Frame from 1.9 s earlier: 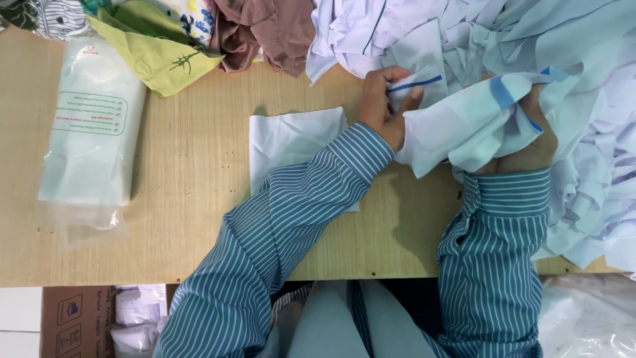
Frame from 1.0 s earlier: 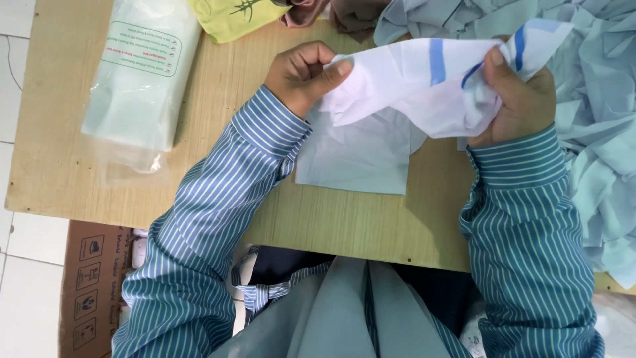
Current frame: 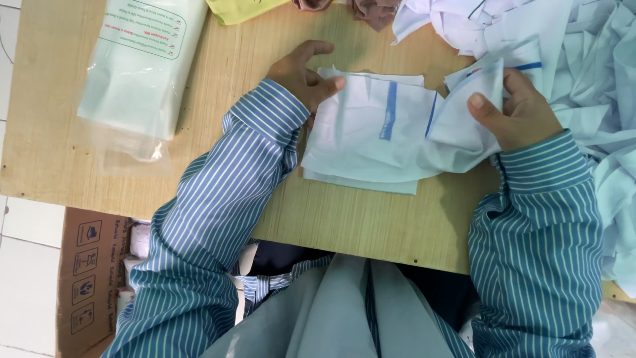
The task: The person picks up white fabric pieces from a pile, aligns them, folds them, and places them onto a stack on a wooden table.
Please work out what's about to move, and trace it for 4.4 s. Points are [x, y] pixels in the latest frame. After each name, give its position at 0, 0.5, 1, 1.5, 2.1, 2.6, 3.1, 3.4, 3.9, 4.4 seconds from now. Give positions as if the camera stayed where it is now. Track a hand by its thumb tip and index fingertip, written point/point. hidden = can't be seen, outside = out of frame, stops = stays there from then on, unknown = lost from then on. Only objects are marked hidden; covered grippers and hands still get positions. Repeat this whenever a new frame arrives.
white fabric piece with blue trim and blue label: [412, 127] [412, 134] [434, 134] [414, 130] [385, 136] [367, 127] [360, 129] [364, 128] [359, 129] [369, 119]
left hand: [341, 81]/[329, 49] [326, 111]/[320, 37] [324, 117]/[322, 46] [352, 71]/[365, 120] [363, 135]/[352, 132] [335, 89]/[332, 90] [330, 101]/[303, 119] [322, 116]/[298, 118] [315, 115]/[296, 104] [310, 67]/[294, 74]
right hand: [471, 96]/[478, 76] [498, 122]/[521, 114] [553, 130]/[557, 69] [471, 140]/[487, 43] [492, 82]/[483, 76] [446, 108]/[440, 100] [404, 127]/[428, 131] [423, 118]/[432, 122] [407, 126]/[425, 116] [468, 90]/[474, 90]

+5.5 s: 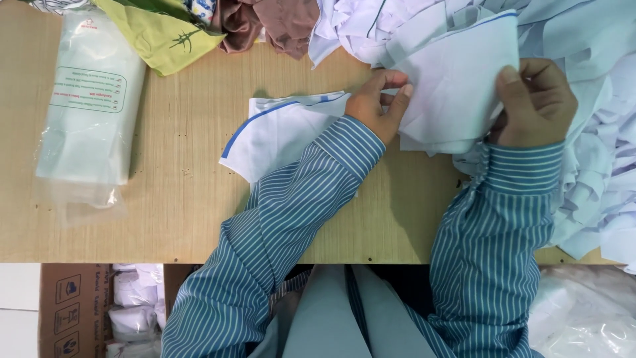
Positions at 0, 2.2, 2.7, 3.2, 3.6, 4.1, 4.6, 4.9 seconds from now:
white fabric piece with curved blue trim: [460, 85] [546, 152] [541, 129] [447, 107] [306, 133] [273, 147] [267, 154] [252, 156]
white fabric piece with curved black trim: hidden [459, 122] [471, 127] [444, 102] stops
left hand: [408, 89]/[405, 81] [456, 123]/[463, 101] [474, 153]/[487, 138] [355, 99]/[363, 93] [255, 104]/[255, 111] [235, 140]/[214, 142] [208, 144]/[193, 145] [200, 132]/[190, 134]
right hand: [505, 69]/[507, 75] outside outside/[609, 77] [560, 73]/[542, 49] [415, 106]/[421, 92] [391, 132]/[389, 113] [379, 146]/[377, 122] [380, 138]/[380, 112]

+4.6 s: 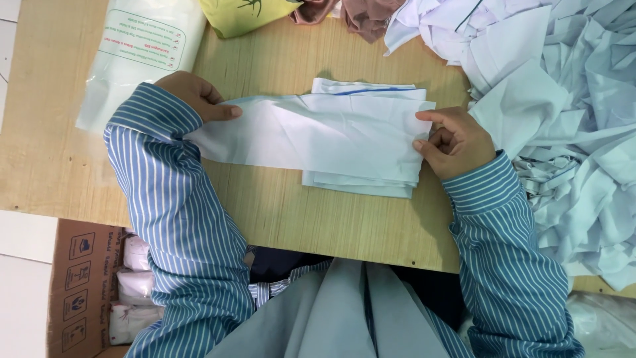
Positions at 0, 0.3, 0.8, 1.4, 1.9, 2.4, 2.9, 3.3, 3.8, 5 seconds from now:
white fabric piece with curved blue trim: [323, 134] [315, 134] [360, 143] [353, 135] [354, 134] [356, 133] [356, 134] [397, 124] stops
white fabric piece with curved black trim: [519, 107] [519, 107] [519, 107] [519, 107] [519, 107] [519, 107] [519, 107] [519, 107] [517, 106] [616, 97]
left hand: [239, 113]/[221, 111] [237, 99]/[224, 100] [349, 102]/[357, 105] [313, 86]/[291, 129] [314, 89]/[294, 123] [326, 122]/[298, 132] [316, 113]/[296, 117] [395, 104]/[373, 112] [444, 132]/[453, 115] [515, 97]/[506, 74]
right hand: [416, 141]/[420, 117] [419, 134]/[426, 107] [416, 134]/[418, 121] [397, 134]/[416, 121] [408, 130]/[418, 129] [424, 142]/[418, 137] [407, 142]/[415, 143] [503, 100]/[507, 108] [562, 87]/[557, 97] outside

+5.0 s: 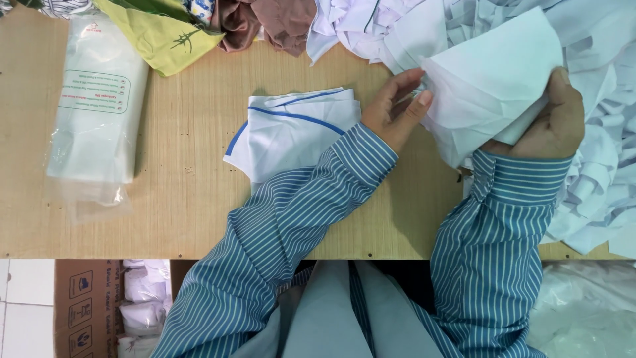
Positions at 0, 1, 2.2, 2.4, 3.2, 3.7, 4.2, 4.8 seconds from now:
white fabric piece with curved black trim: [489, 85] [435, 90] [316, 125] [309, 132] [293, 140] [295, 139] [323, 139] [310, 136]
left hand: [423, 95]/[423, 74] [410, 89]/[433, 72] [225, 86]/[222, 87] [242, 122]/[219, 104] [198, 124]/[190, 129] [217, 102]/[214, 119] [288, 110]/[293, 109] [265, 125]/[259, 130]
right hand: [553, 76]/[539, 70] [429, 95]/[438, 88] [400, 103]/[414, 89] [386, 119]/[387, 105] [378, 143]/[383, 108] [367, 149]/[364, 131] [370, 145]/[366, 128] [361, 128]/[366, 131]

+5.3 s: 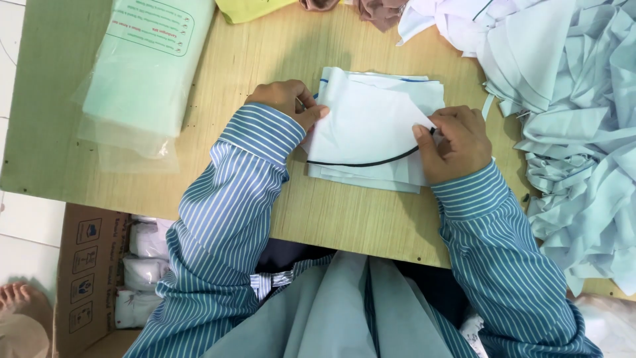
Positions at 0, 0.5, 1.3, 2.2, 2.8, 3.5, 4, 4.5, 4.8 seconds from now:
white fabric piece with curved black trim: [368, 121] [374, 121] [410, 112] stops
plain white curved fabric piece: [530, 52] [530, 52] [530, 52] [536, 40] [587, 66] [602, 70] [585, 62] [578, 54] [499, 55]
left hand: [320, 107]/[308, 108] [326, 120]/[311, 118] [485, 137]/[464, 135] [496, 108]/[505, 58] [522, 92]/[505, 45] [516, 77]/[539, 41] [506, 33]/[520, 9] [526, 39]/outside [432, 55]/outside
right hand: [421, 123]/[428, 127] [431, 116]/[437, 108] [569, 91]/[568, 87] [529, 60]/[543, 49] outside/[635, 65] outside outside outside [578, 62]/[567, 58]

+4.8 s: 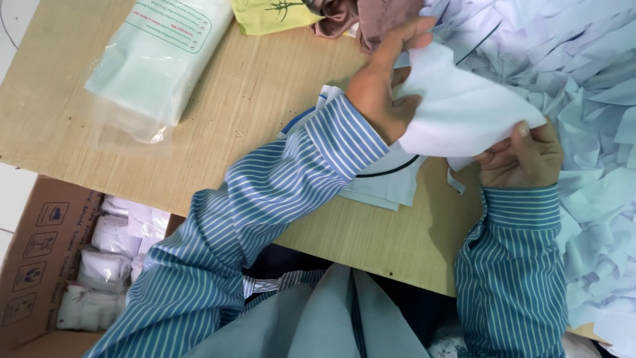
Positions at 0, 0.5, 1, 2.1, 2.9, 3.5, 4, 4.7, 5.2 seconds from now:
plain white curved fabric piece: [462, 109] [386, 131] [395, 126] [391, 136] [385, 149] [383, 150] [369, 141] stops
white rounded fabric piece with thin dark trim: hidden [500, 113] [500, 113] [500, 113] [500, 113] [500, 113] [520, 130] [566, 129] [587, 146]
left hand: [408, 101]/[429, 23] [351, 115]/[356, 69] [356, 128]/[365, 90] [368, 163]/[370, 156] [344, 153]/[352, 127] [352, 158]/[352, 127] [457, 201]/[456, 179] [473, 166]/[489, 144] [486, 165]/[497, 129]
right hand: [525, 125]/[517, 121] [433, 144]/[431, 127] [438, 137]/[440, 111] [436, 142]/[435, 132] [436, 142]/[442, 126] [416, 156]/[417, 144] [465, 146]/[506, 129] [560, 130]/[561, 144] outside/[634, 134]

